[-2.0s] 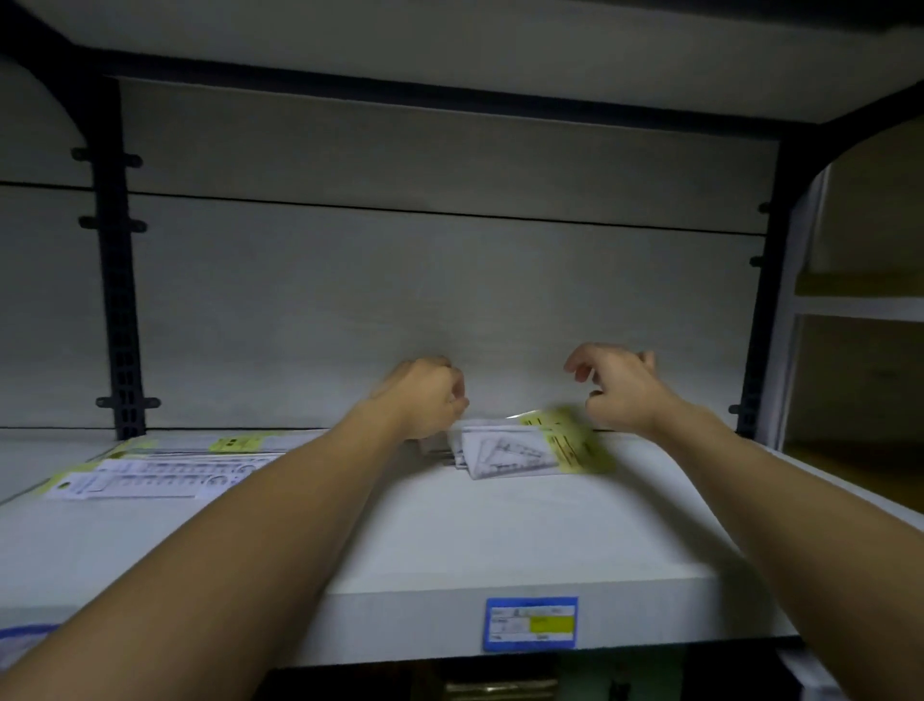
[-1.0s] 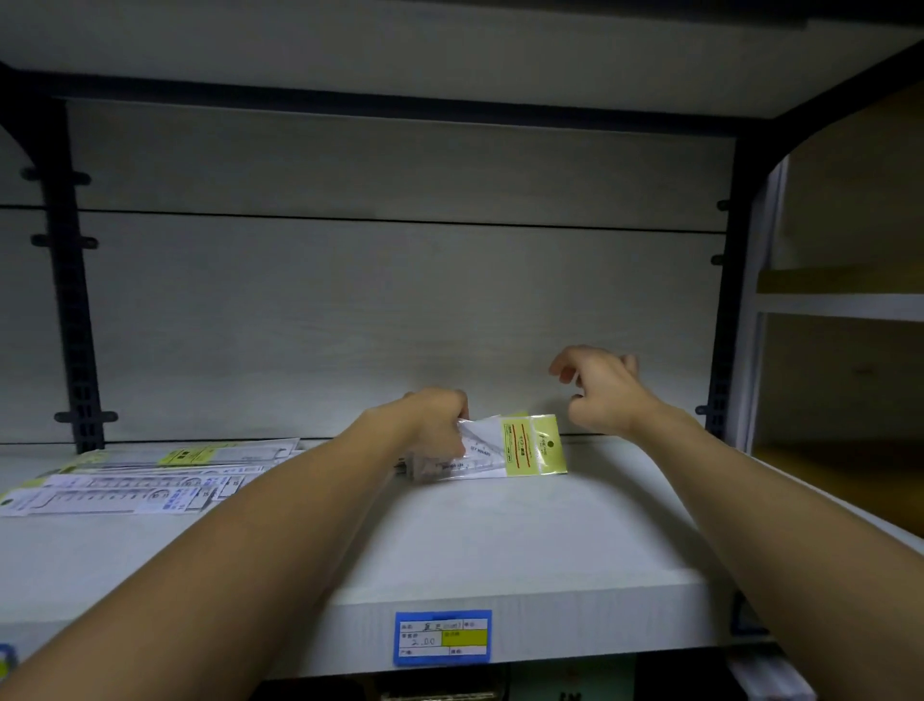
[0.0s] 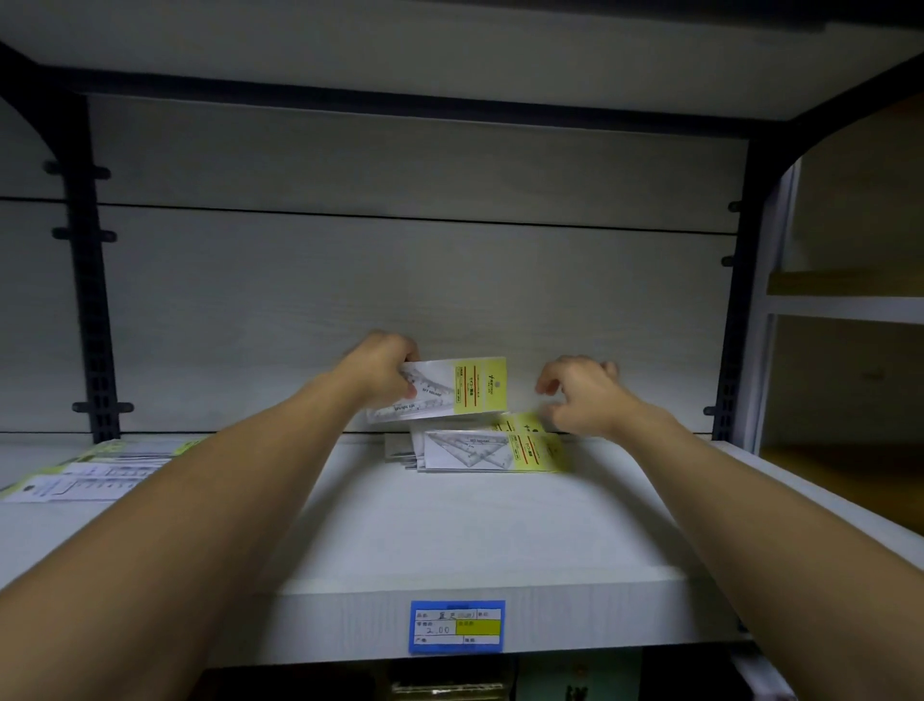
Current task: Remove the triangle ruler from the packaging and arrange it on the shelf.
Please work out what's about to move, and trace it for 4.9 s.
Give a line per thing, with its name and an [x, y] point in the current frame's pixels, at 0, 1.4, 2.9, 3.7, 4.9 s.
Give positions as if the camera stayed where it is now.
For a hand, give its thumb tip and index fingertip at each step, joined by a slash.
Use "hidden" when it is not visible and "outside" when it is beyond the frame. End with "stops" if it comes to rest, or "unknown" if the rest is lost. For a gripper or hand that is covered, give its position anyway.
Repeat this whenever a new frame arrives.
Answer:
triangle ruler pack with yellow header: [437, 389] [473, 390] [708, 486] hidden hidden
triangle ruler pack with yellow header: [494, 451] [609, 388] [768, 422] [753, 485] [754, 481]
left hand: [409, 392]/[413, 372] [444, 394]/[447, 378] [622, 439]/[615, 423] [554, 416]/[560, 407] [445, 444]/[441, 414]
right hand: [544, 405]/[539, 388] [603, 387]/[603, 374] [716, 413]/[719, 404] [685, 481]/[683, 462] [542, 389]/[529, 389]

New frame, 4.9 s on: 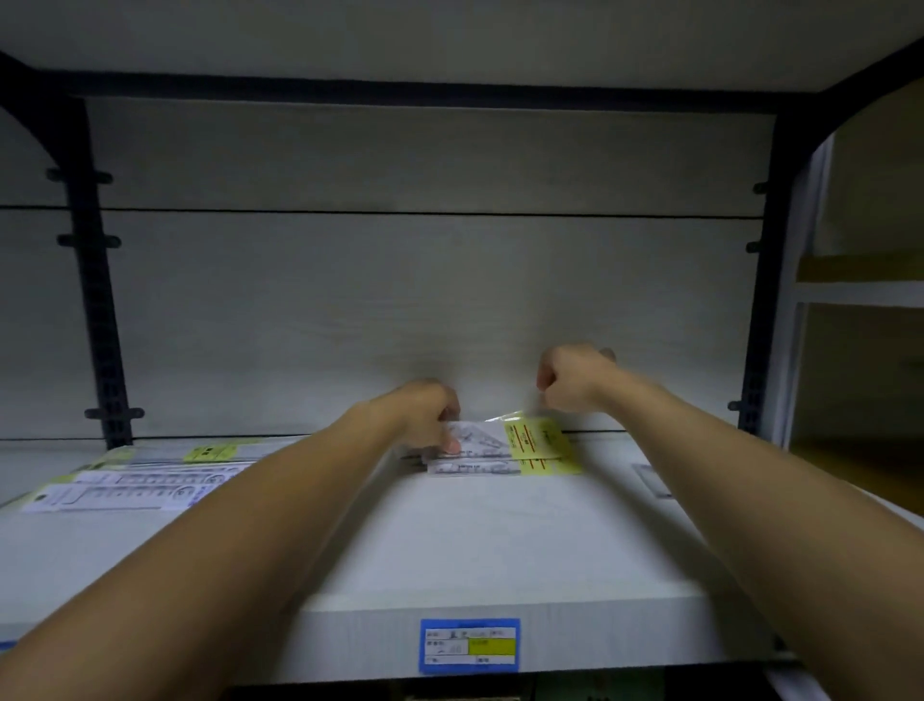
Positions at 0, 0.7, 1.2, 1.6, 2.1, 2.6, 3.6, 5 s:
triangle ruler pack with yellow header: [498, 439] [424, 358] [423, 363] [473, 383] [625, 387] [720, 464] hidden hidden
triangle ruler pack with yellow header: [502, 465] [501, 453] [502, 433] [574, 394] [803, 383] outside [898, 483] [675, 479]
left hand: [457, 446]/[453, 414] [368, 343]/[377, 351] [372, 353]/[383, 356] [428, 371]/[435, 374] [581, 373]/[578, 369] [665, 446]/[664, 449] [620, 432]/[640, 434] [439, 446]/[447, 443]
right hand: [557, 388]/[543, 387] [489, 472]/[491, 434] [489, 426]/[489, 421] [564, 384]/[569, 384] [738, 359]/[731, 361] [814, 369]/[802, 381] [729, 469]/[706, 464] [569, 421]/[551, 420]

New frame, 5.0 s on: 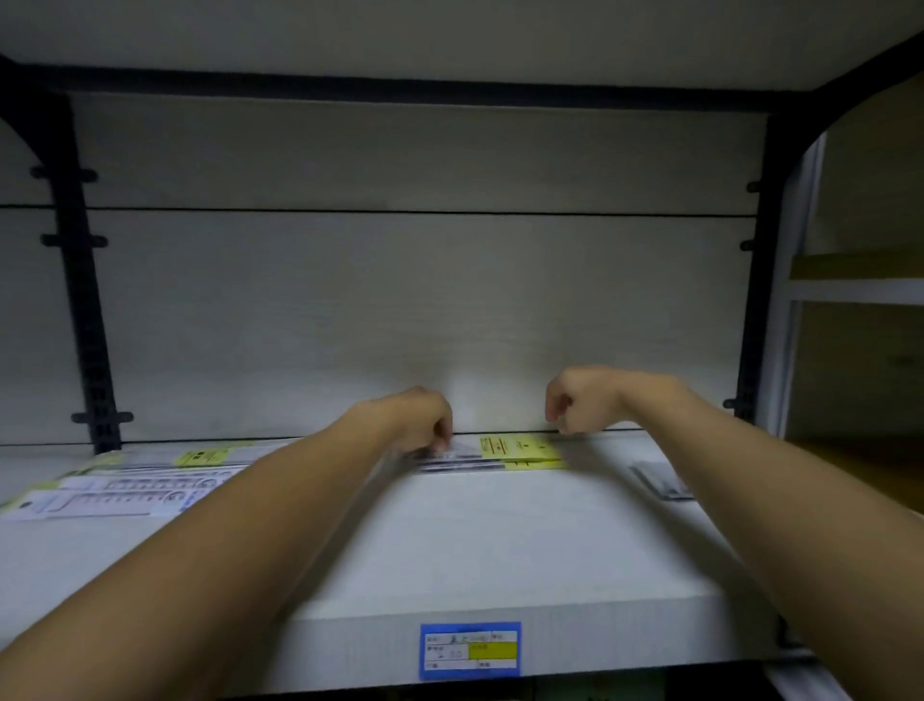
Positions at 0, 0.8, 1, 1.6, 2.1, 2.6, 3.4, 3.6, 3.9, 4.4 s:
triangle ruler pack with yellow header: [488, 448] [372, 411] [367, 403] [397, 371] [562, 370] [753, 442] [765, 492] [765, 492] hidden hidden
triangle ruler pack with yellow header: hidden [482, 452] [485, 454] [504, 409] [724, 371] [856, 345] [815, 441] [781, 456] [764, 476] [753, 473]
left hand: [435, 447]/[443, 444] [343, 393]/[346, 393] [336, 386]/[341, 388] [368, 355]/[377, 359] [521, 350]/[532, 343] [684, 422]/[682, 410] [607, 406]/[619, 400] [594, 418]/[614, 415] [584, 432]/[600, 421] [509, 411]/[523, 409]
right hand: [565, 420]/[548, 420] [458, 453]/[466, 445] [461, 467]/[469, 445] [484, 413]/[500, 397] [672, 372]/[683, 360] [777, 325]/[793, 322] [737, 436]/[749, 429] [718, 457]/[726, 443] [700, 469]/[686, 438] [635, 406]/[616, 384]

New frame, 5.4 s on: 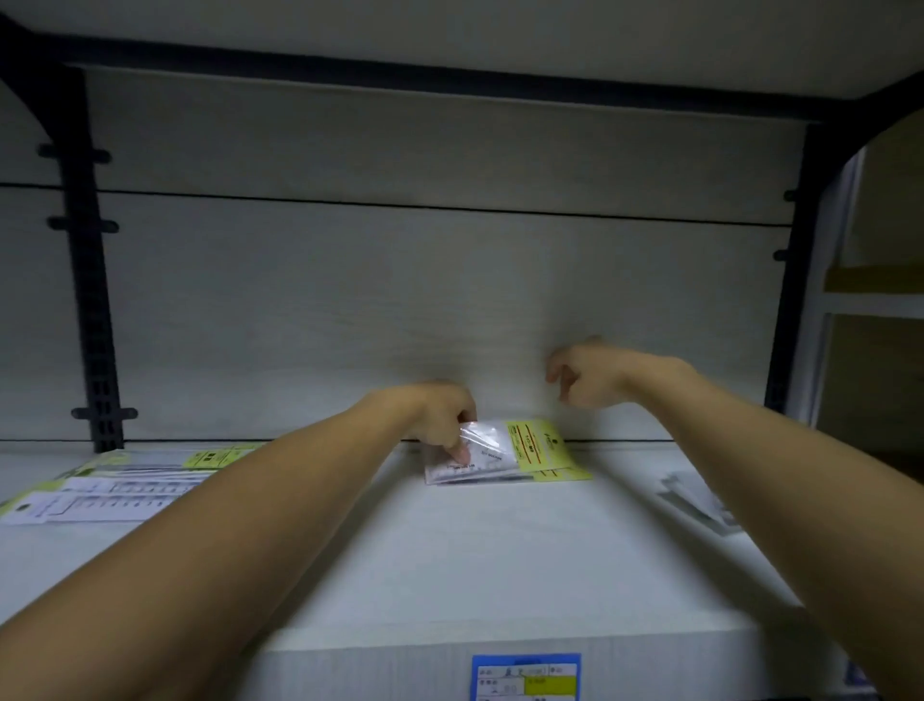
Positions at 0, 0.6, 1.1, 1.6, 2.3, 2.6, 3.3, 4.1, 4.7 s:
triangle ruler pack with yellow header: [498, 449] [409, 407] [382, 409] [395, 392] [538, 388] [680, 409] [806, 482] hidden hidden
triangle ruler pack with yellow header: [513, 477] [511, 468] [516, 470] [530, 450] [696, 404] [823, 380] [877, 398] [766, 485] [746, 484]
left hand: [463, 460]/[467, 429] [374, 398]/[380, 393] [345, 404]/[352, 399] [364, 391]/[369, 382] [490, 381]/[487, 382] [617, 399]/[615, 396] [743, 467]/[724, 462] [637, 426]/[631, 396] [628, 430]/[612, 417]
right hand: [569, 392]/[549, 380] [488, 479]/[484, 452] [490, 487]/[491, 449] [511, 463]/[510, 451] [674, 413]/[680, 405] [796, 381]/[787, 367] [884, 400]/[853, 374] [778, 482]/[753, 454] [676, 440]/[661, 417]

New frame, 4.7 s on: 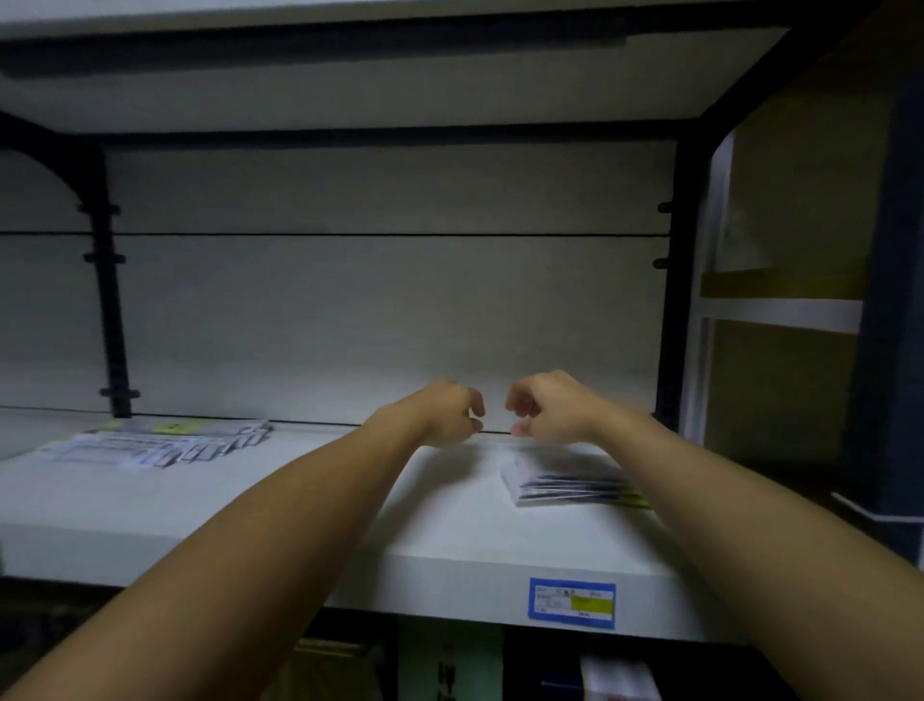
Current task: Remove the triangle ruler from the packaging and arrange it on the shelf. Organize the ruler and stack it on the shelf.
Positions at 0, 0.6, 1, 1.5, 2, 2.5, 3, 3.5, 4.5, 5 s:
straight ruler in white sleeve: [104, 457] [104, 457] [104, 457] [104, 457] [104, 457] [185, 462] [161, 431] [136, 412] [153, 386] [254, 419]
straight ruler in white sleeve: hidden hidden hidden hidden hidden hidden [125, 447] [120, 446] [153, 406] [356, 386]
left hand: [479, 420]/[479, 410] [345, 414]/[355, 408] [299, 402]/[309, 400] [202, 387]/[213, 389] [127, 412]/[136, 416] [121, 464]/[131, 448] [125, 428]/[124, 413] [125, 395]/[143, 397] [165, 374]/[186, 368] [284, 413]/[291, 405]
right hand: [510, 429]/[510, 410] [340, 416]/[359, 407] [321, 420]/[339, 409] [257, 412]/[270, 404] [181, 416]/[182, 411] [197, 431]/[184, 423] [207, 426]/[191, 419] [157, 453]/[173, 435] [216, 398]/[207, 401] [400, 388]/[383, 385]

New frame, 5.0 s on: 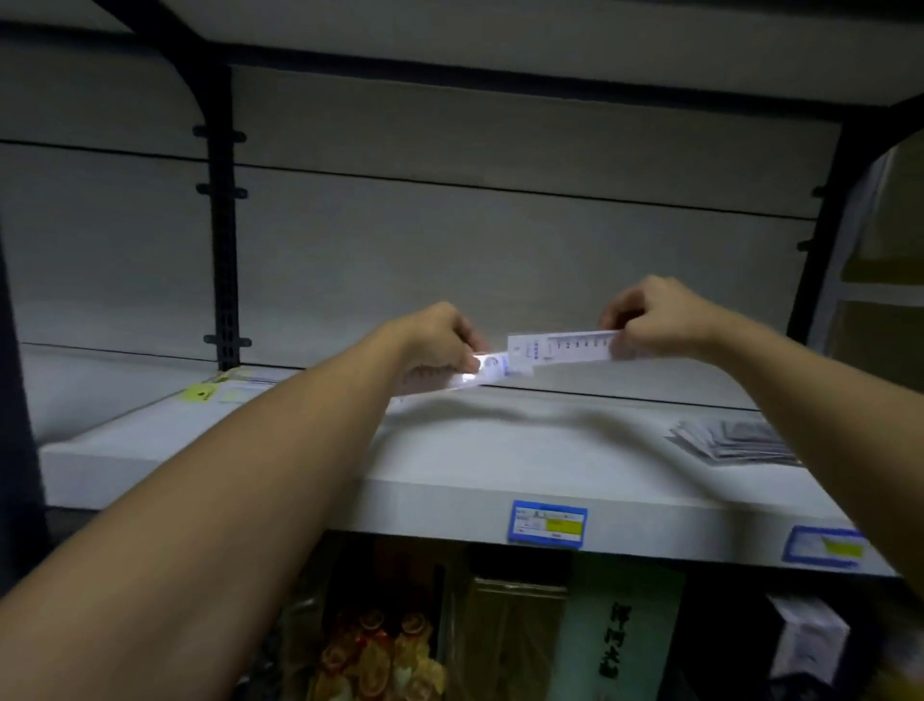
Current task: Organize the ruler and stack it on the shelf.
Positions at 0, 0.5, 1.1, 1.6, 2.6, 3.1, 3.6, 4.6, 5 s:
straight ruler in white sleeve: [445, 374] [542, 444] [527, 442] [527, 442] hidden hidden hidden hidden hidden
straight ruler in white sleeve: [580, 347] [622, 375] [560, 416] [554, 443] stops
straight ruler with yellow labels: [279, 395] [279, 395] [279, 395] [279, 395] [279, 395] [262, 394] [249, 373] [224, 327] [223, 329]
straight ruler with yellow labels: hidden [303, 378] [303, 378] [303, 378] [303, 378] [303, 378] [296, 378] [284, 378] [282, 367]
left hand: [472, 370]/[480, 362] [553, 443]/[555, 431] [464, 368]/[483, 375] [458, 373]/[475, 381] [305, 361]/[312, 364] [306, 402]/[303, 386] [295, 372]/[302, 369] [266, 319]/[273, 315] [265, 322]/[273, 320]
right hand: [627, 350]/[606, 347] [661, 369]/[633, 370] [575, 419]/[566, 407] [542, 402]/[546, 394] [349, 374]/[340, 368] [368, 370]/[354, 363] [391, 359]/[378, 337] [352, 389]/[355, 372] [350, 379]/[355, 369]

